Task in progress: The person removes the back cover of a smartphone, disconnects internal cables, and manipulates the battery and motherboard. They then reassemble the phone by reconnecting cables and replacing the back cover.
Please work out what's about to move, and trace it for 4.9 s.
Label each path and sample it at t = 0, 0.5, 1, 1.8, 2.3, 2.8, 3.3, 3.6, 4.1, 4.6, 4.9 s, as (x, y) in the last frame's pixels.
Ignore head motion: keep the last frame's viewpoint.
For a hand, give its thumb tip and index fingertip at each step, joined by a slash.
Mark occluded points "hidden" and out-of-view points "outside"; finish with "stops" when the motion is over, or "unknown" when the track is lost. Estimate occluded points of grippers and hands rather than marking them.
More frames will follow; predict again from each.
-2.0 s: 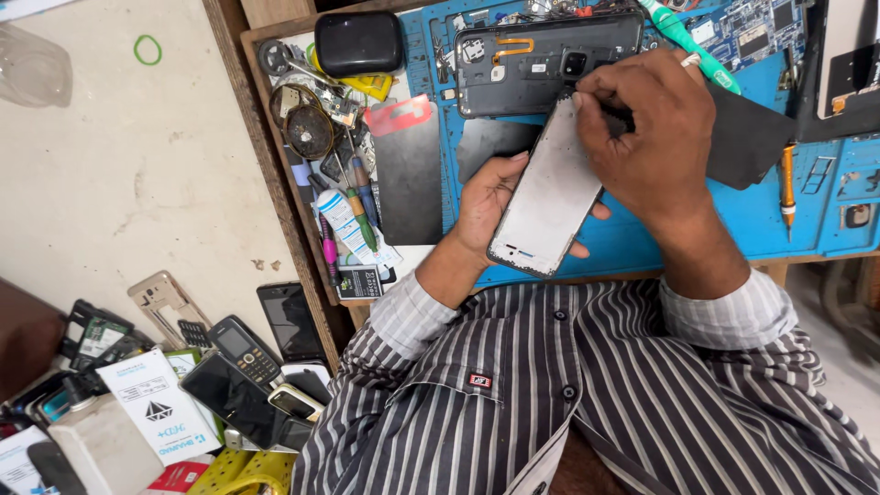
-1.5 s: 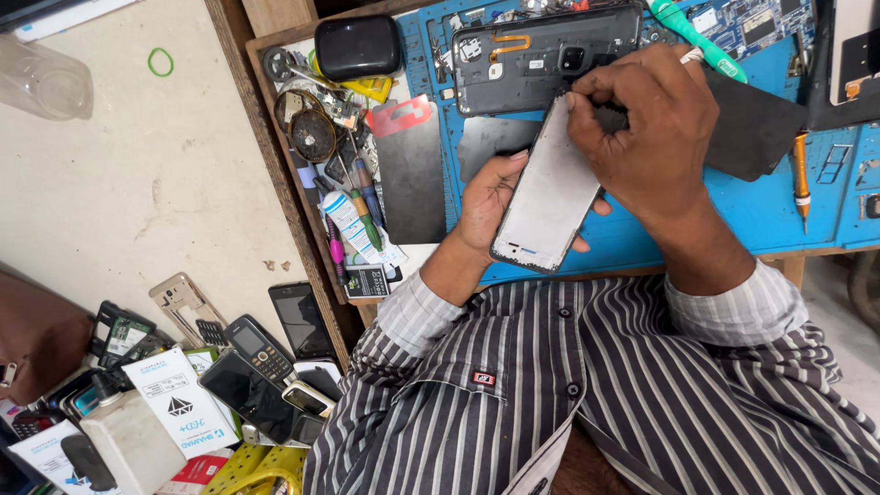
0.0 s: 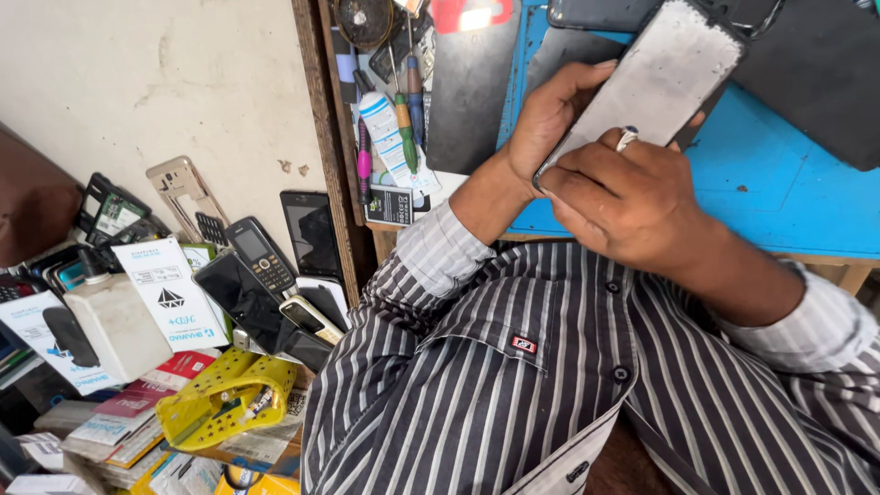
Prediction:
smartphone frame with silver plate and black rim: (639, 106) (644, 102) (645, 129) (631, 126) (632, 113) (644, 119) (661, 93) (654, 110) (641, 114) (641, 110) (637, 120)
left hand: (603, 68)/(675, 77) (600, 67)/(644, 87) (609, 93)/(678, 77) (600, 84)/(669, 99) (601, 70)/(656, 90) (599, 73)/(678, 87) (589, 73)/(668, 40) (551, 58)/(665, 59) (545, 62)/(647, 61) (550, 71)/(657, 72) (546, 57)/(650, 69)
right hand: (556, 194)/(548, 182) (555, 179)/(559, 178) (723, 26)/(727, 18) (693, 54)/(692, 55) (625, 93)/(631, 96) (739, 43)/(742, 32) (759, 35)/(770, 25) (642, 50)/(659, 43) (612, 56)/(630, 52) (578, 87)/(589, 80) (578, 98)/(579, 87)

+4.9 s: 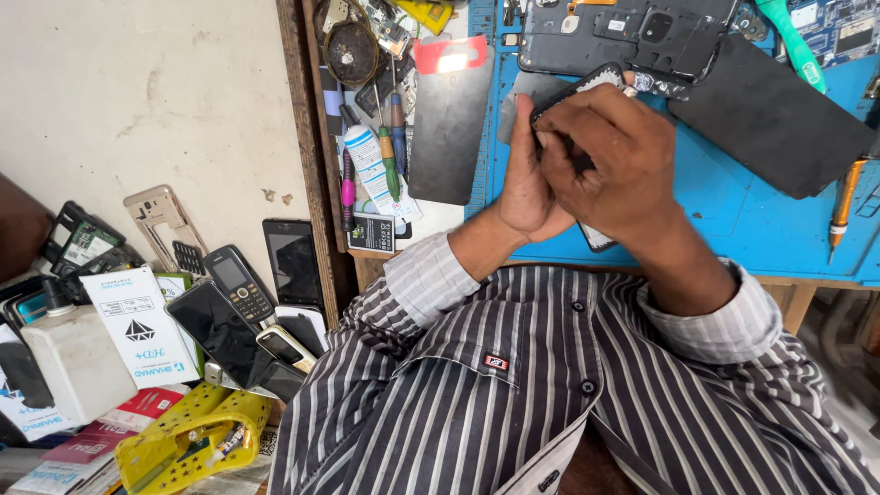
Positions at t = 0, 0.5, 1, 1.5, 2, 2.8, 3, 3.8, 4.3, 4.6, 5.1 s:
left hand: (517, 97)/(609, 111) (507, 88)/(604, 89) (517, 96)/(608, 96) (524, 99)/(611, 103) (513, 104)/(610, 94) (510, 98)/(603, 98) (514, 96)/(604, 96) (519, 99)/(611, 103) (522, 89)/(612, 100) (524, 99)/(614, 100) (533, 94)/(620, 102)
right hand: (548, 134)/(549, 125) (569, 136)/(568, 127) (566, 102)/(577, 100) (571, 105)/(581, 98) (536, 131)/(540, 118) (563, 102)/(573, 102) (561, 100)/(572, 101) (555, 113)/(567, 108) (556, 132)/(559, 126) (566, 110)/(579, 102) (556, 121)/(561, 121)

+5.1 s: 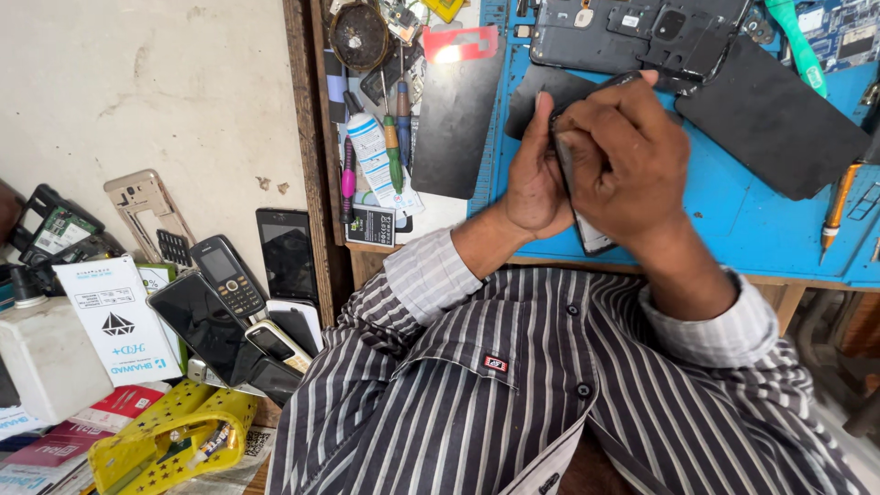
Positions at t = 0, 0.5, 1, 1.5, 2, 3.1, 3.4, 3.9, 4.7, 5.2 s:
smartphone frame with silver plate and black rim: (606, 164) (605, 168) (599, 177) (603, 160) (602, 178) (588, 172) (604, 177) stops
left hand: (538, 95)/(624, 106) (540, 90)/(615, 116) (558, 108)/(606, 110) (555, 88)/(636, 111) (576, 105)/(648, 139) (570, 104)/(621, 125) (588, 102)/(648, 139) (586, 105)/(648, 128) stops
right hand: (564, 123)/(570, 124) (596, 125)/(600, 124) (609, 102)/(625, 95) (561, 201)/(567, 190) (648, 89)/(659, 94) (621, 116)/(634, 122) (636, 107)/(647, 113) (651, 91)/(666, 92) (649, 85)/(659, 96) (651, 85)/(666, 94)

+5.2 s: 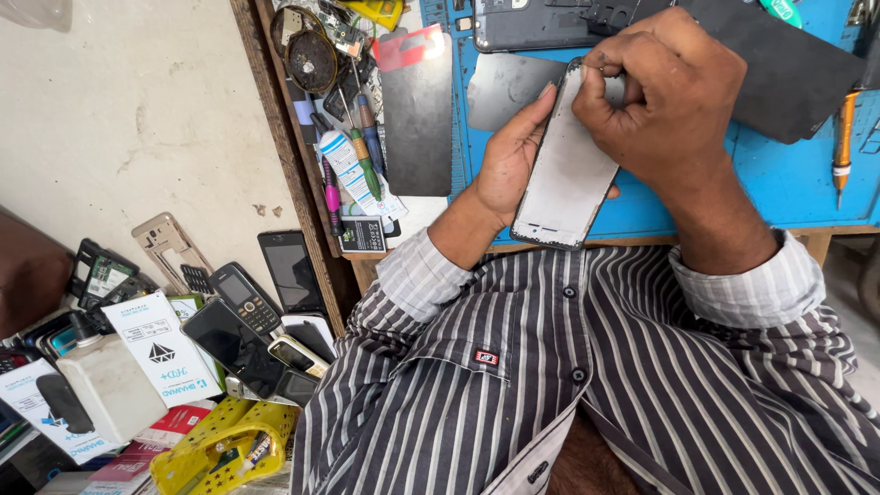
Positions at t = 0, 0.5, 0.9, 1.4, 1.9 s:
smartphone frame with silver plate and black rim: (572, 155) (562, 134) (576, 150) (564, 131) (562, 132)
left hand: (544, 88)/(610, 102) (515, 74)/(587, 88) (539, 87)/(585, 91) (517, 72)/(593, 73) (519, 80)/(592, 70)
right hand: (589, 58)/(602, 66) (518, 198)/(520, 191) (589, 82)/(585, 78) (522, 217)/(513, 212) (518, 216)/(519, 213)

